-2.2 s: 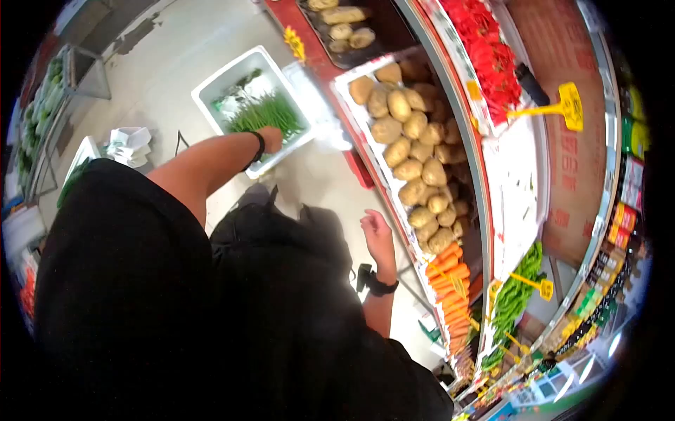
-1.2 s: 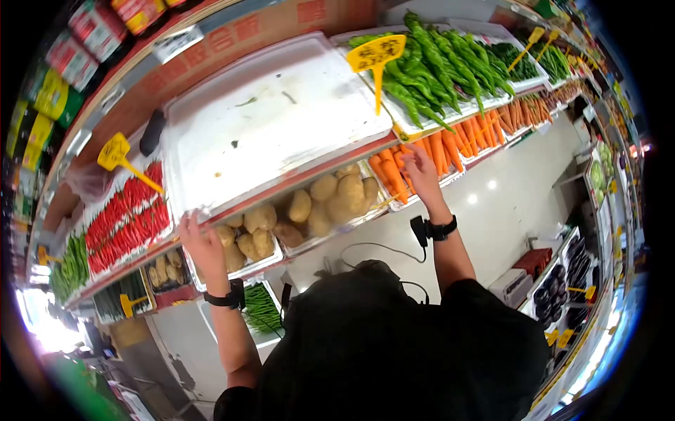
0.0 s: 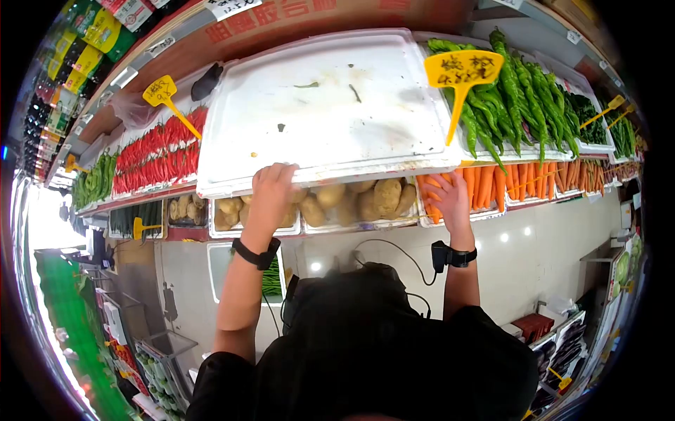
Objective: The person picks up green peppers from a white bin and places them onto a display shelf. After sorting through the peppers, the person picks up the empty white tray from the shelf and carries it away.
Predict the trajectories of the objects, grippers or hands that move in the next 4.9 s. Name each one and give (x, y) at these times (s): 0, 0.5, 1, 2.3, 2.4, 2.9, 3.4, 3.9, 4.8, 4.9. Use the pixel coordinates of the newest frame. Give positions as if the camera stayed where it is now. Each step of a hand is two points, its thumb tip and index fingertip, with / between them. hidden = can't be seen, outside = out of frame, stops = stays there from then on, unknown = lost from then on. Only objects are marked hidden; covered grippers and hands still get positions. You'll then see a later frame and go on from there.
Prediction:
white foam tray with yellow price tag: (325, 111) (314, 126) (318, 124) (330, 133) (331, 131) (324, 144) (328, 224) (319, 288) (289, 337) (295, 320)
left hand: (296, 189)/(295, 168) (286, 207)/(285, 186) (208, 93)/(215, 88) (180, 175)/(175, 156) (186, 210)/(175, 195) (175, 248)/(187, 229) (198, 308)/(207, 291) (211, 356)/(217, 340) (244, 401)/(247, 394) (248, 401)/(253, 392)
right hand: (461, 173)/(444, 166) (463, 173)/(439, 162) (460, 174)/(440, 162) (470, 184)/(459, 174) (472, 187)/(462, 177) (497, 223)/(487, 205) (489, 311)/(476, 291) (464, 346)/(452, 333) (374, 346)/(365, 334) (373, 335)/(367, 326)

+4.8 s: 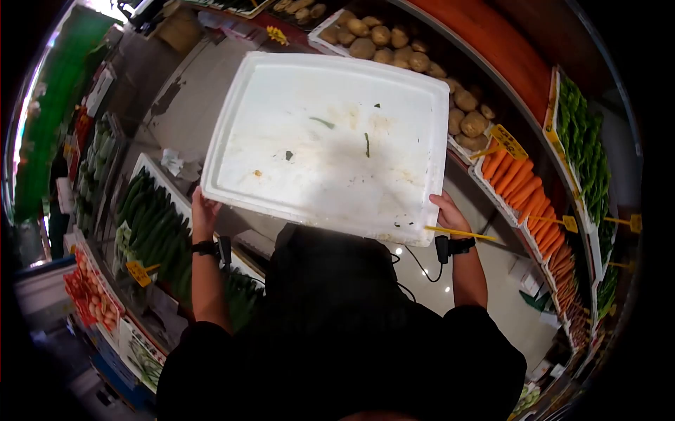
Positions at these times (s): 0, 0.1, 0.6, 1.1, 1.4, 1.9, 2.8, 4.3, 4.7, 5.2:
white foam tray with yellow price tag: (332, 142) (326, 147) (296, 133) (268, 114) (262, 103) (261, 86) (246, 83) (246, 82) (242, 87) (244, 73)
left hand: (198, 188)/(208, 184) (197, 196)/(209, 192) (202, 222)/(212, 219) (190, 201)/(197, 201) (182, 196)/(189, 196) (169, 149)/(175, 150) (198, 129)/(203, 135) (212, 110)/(221, 112) (207, 111)/(214, 114) (217, 86)/(224, 91)
right hand: (432, 196)/(422, 184) (422, 194)/(415, 187) (354, 172)/(353, 166) (299, 143)/(303, 143) (282, 125)/(291, 126) (273, 111)/(284, 112) (244, 106)/(255, 109) (273, 83)/(267, 85) (271, 79)/(265, 80) (277, 101)/(274, 99)

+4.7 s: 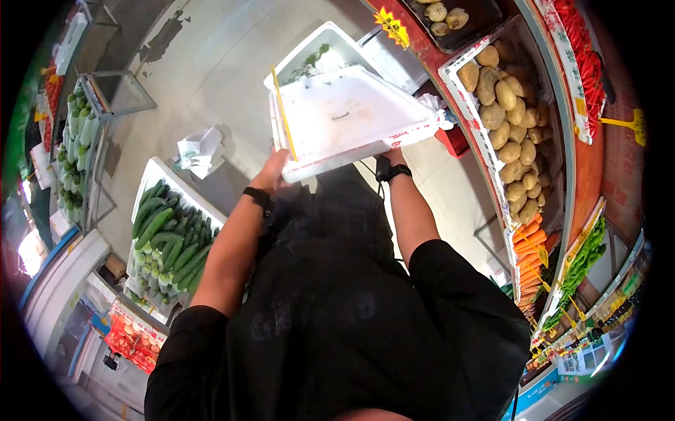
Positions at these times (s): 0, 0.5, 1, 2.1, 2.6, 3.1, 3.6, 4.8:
white foam tray with yellow price tag: (346, 118) (355, 98) (364, 91) (360, 110) (350, 98) (350, 100) (355, 86) (346, 94)
left hand: (288, 150)/(294, 148) (308, 111)/(315, 116) (307, 106)/(309, 106) (294, 122)/(298, 126) (292, 112)/(293, 111) (293, 112)/(297, 114) (300, 109)/(307, 114) (285, 112)/(285, 113)
right hand: (391, 121)/(379, 114) (376, 131)/(373, 128) (377, 122)/(374, 122) (450, 113)/(428, 114) (429, 107)/(422, 108) (438, 101)/(426, 107) (390, 107)/(377, 102) (429, 94)/(417, 96)

